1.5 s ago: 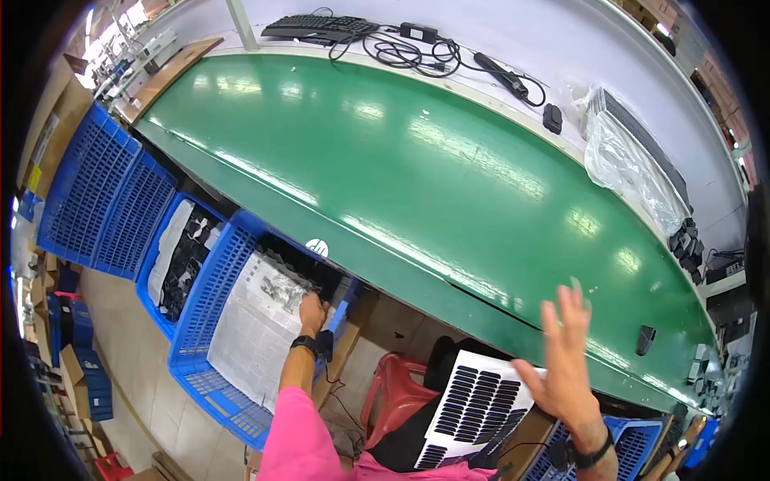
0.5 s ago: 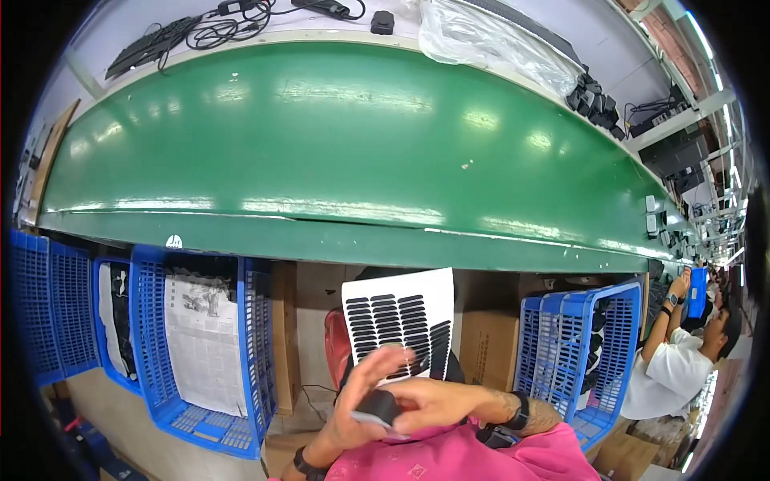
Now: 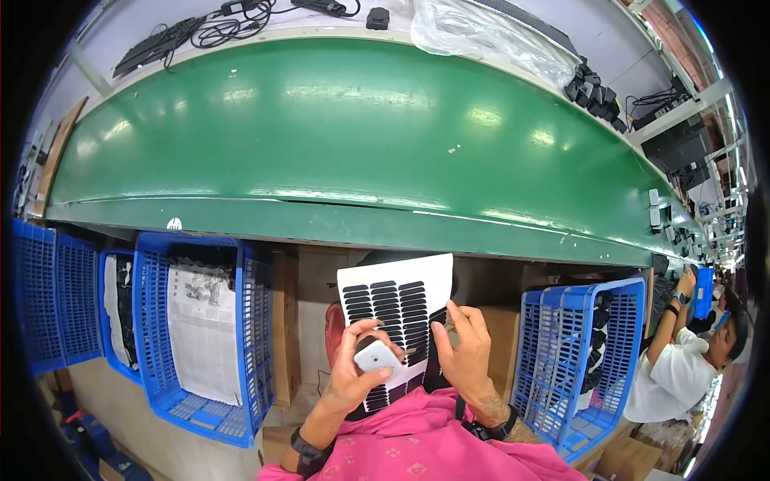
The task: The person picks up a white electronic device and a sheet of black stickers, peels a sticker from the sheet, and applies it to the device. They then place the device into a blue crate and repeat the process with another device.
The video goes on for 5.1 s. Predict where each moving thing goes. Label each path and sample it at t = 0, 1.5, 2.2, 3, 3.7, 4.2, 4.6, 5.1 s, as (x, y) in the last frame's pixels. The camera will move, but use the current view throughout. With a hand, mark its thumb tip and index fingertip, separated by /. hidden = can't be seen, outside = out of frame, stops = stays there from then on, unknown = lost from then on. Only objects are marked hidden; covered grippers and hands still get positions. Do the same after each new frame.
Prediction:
white and black electronic device: (377, 356) (418, 363) (419, 362) (419, 361) (419, 362) (408, 352) (407, 374) (395, 344)
black oblong sticker: hidden (420, 363) (421, 362) (421, 361) (419, 363) (397, 347) hidden hidden
left hand: (389, 370)/(377, 325) (427, 374)/(426, 342) unknown
right hand: (440, 325)/(451, 304) (436, 362)/(439, 363) (437, 362)/(439, 361) (434, 362)/(439, 360) (428, 362)/(441, 358) (413, 388)/(411, 378) (419, 396)/(410, 367) (417, 294)/(427, 283)

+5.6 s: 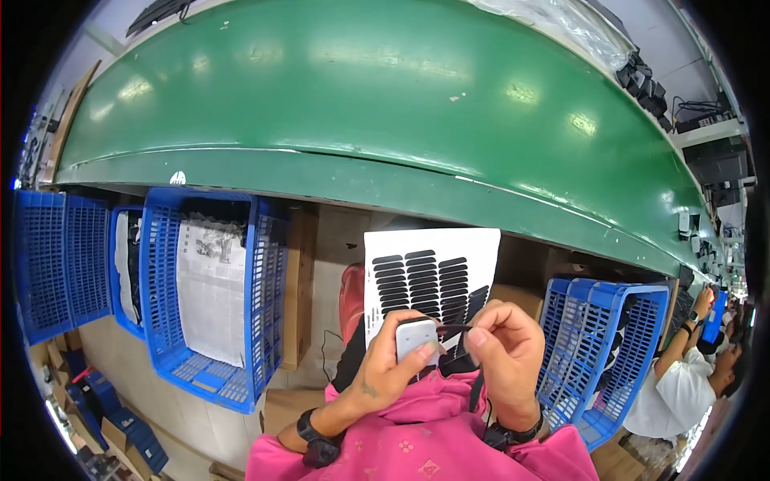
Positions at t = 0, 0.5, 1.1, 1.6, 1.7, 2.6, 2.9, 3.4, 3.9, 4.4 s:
white and black electronic device: (416, 340) (426, 350) (425, 349) (425, 350) (425, 350) (423, 348) (422, 348) (418, 349) (413, 352) (399, 341)
black oblong sticker: (452, 327) (431, 349) (431, 354) (427, 351) (428, 351) (425, 344) (424, 343) (418, 344) (416, 333) (402, 326)
left hand: (429, 346)/(425, 318) (437, 362)/(429, 325) (438, 361)/(429, 326) (437, 362)/(427, 325) (437, 361)/(428, 326) (437, 357)/(425, 323) (435, 357)/(420, 323) (433, 359)/(419, 325) (405, 340)/(423, 324) (384, 329)/(401, 312)
right hand: (472, 329)/(476, 329) (453, 350)/(455, 347) (454, 352)/(456, 350) (450, 351)/(451, 349) (450, 352)/(452, 349) (434, 351)/(445, 340) (420, 354)/(443, 340) (427, 346)/(444, 337) (457, 322)/(456, 312) (418, 335)/(417, 321)

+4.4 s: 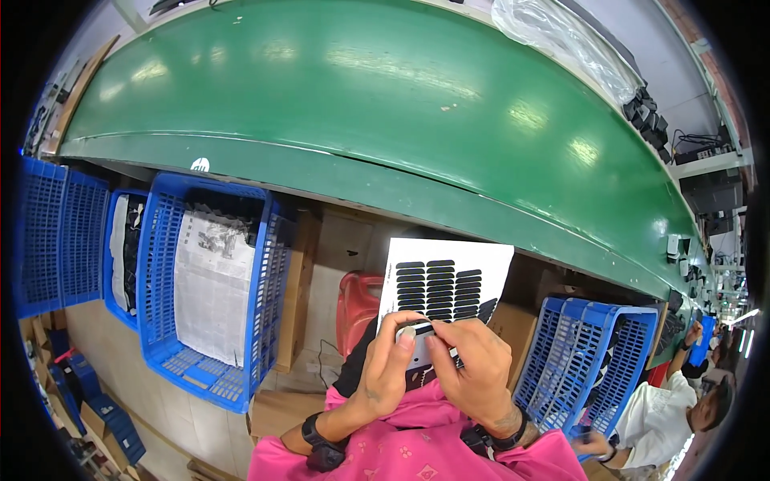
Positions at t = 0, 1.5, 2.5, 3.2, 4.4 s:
left hand: (406, 332)/(419, 317) (405, 330)/(424, 317) (387, 326)/(419, 315) stops

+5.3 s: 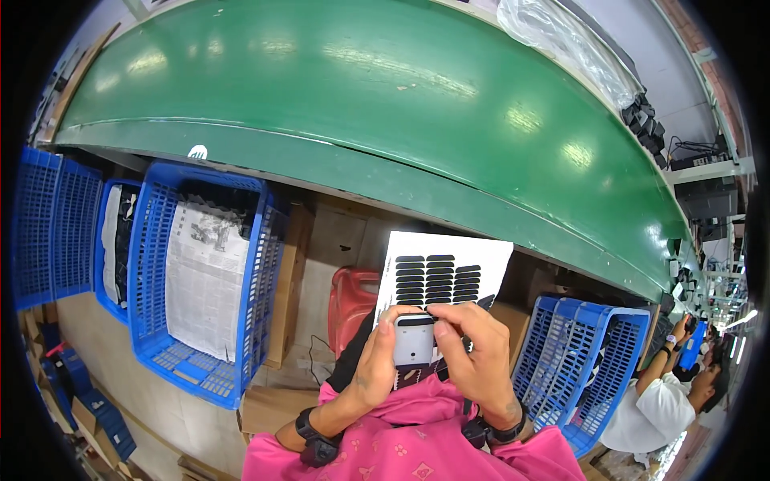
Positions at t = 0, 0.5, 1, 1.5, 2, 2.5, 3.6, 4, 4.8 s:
white and black electronic device: (414, 340) (410, 341) (413, 341) (374, 317) (217, 255) (248, 227) hidden hidden hidden
black oblong sticker: (413, 367) (409, 366) (409, 366) (380, 342) hidden hidden hidden hidden hidden
black oblong sticker: (415, 321) (409, 320) (415, 321) (370, 294) hidden hidden hidden hidden hidden
left hand: (379, 316)/(422, 314) (380, 314)/(416, 317) (378, 314)/(417, 315) (344, 301)/(381, 285) (221, 248)/(214, 247) (249, 235)/(241, 232) (266, 287)/(263, 289) (401, 215)/(390, 225) (398, 195)/(387, 188)
right hand: (443, 325)/(436, 310) (436, 337)/(428, 316) (435, 329)/(433, 314) (425, 289)/(419, 274) (346, 187)/(311, 132) (341, 192)/(304, 162) (598, 215)/(613, 199) (609, 202)/(616, 194) (616, 121)/(626, 136)

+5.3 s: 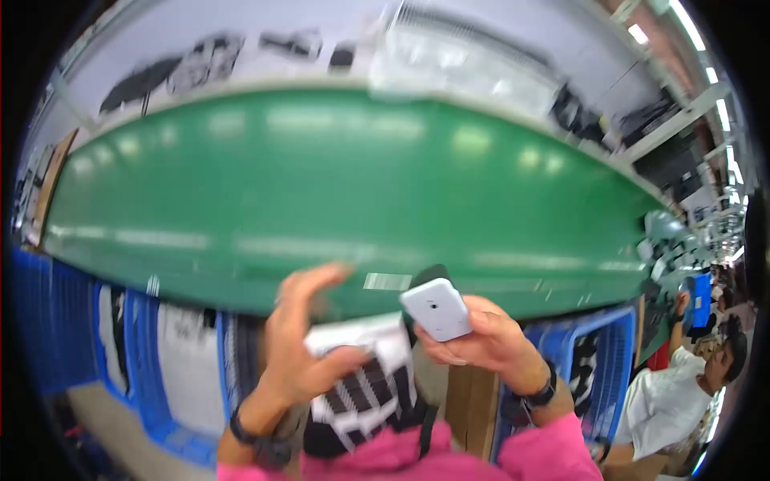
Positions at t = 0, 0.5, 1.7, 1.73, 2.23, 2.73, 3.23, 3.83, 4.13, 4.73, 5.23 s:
white and black electronic device: (436, 304) (297, 429) (314, 399) (308, 405) (341, 443) (347, 431) (322, 414) (375, 416) (378, 415) (379, 416) (343, 409)
white sheet of black stickers: hidden (361, 397) (374, 374) stops
black oblong sticker: hidden hidden hidden hidden hidden hidden (405, 366) (376, 410) (378, 412) (378, 410) (343, 406)
left hand: (361, 342)/(330, 274) (304, 420)/(301, 390) (335, 403)/(323, 381) (331, 407)/(316, 382) (375, 450)/(365, 403) (369, 438)/(370, 400) (351, 417)/(342, 395) (386, 424)/(382, 388) (391, 426)/(386, 390) (391, 426)/(386, 390) (357, 421)/(352, 386)
right hand: (479, 304)/(422, 307) (401, 388)/(406, 369) (414, 379)/(418, 377) (415, 382)/(418, 380) (390, 398)/(392, 395) (393, 390)/(394, 382) (426, 374)/(428, 373) (394, 412)/(395, 409) (393, 414)/(397, 411) (395, 412)/(399, 411) (365, 408)/(372, 402)

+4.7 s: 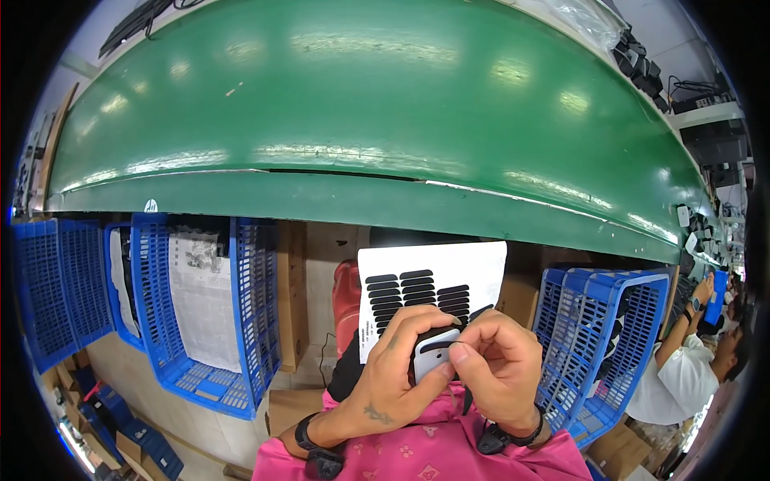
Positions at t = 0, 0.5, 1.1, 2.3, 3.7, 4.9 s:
white and black electronic device: (436, 354) (394, 343) (408, 341) (402, 372) (370, 330) (391, 337)
black oblong sticker: (436, 345) (396, 340) hidden hidden hidden hidden
left hand: (448, 367)/(449, 319) (411, 360)/(403, 312) (400, 339)/(406, 311) (399, 389)/(391, 345) (386, 336)/(383, 304) (407, 349)/(395, 307)
right hand: (457, 348)/(462, 347) (423, 342)/(432, 335) (431, 337)/(440, 332) (415, 381)/(416, 349) (441, 317)/(453, 315) (481, 336)/(485, 334)

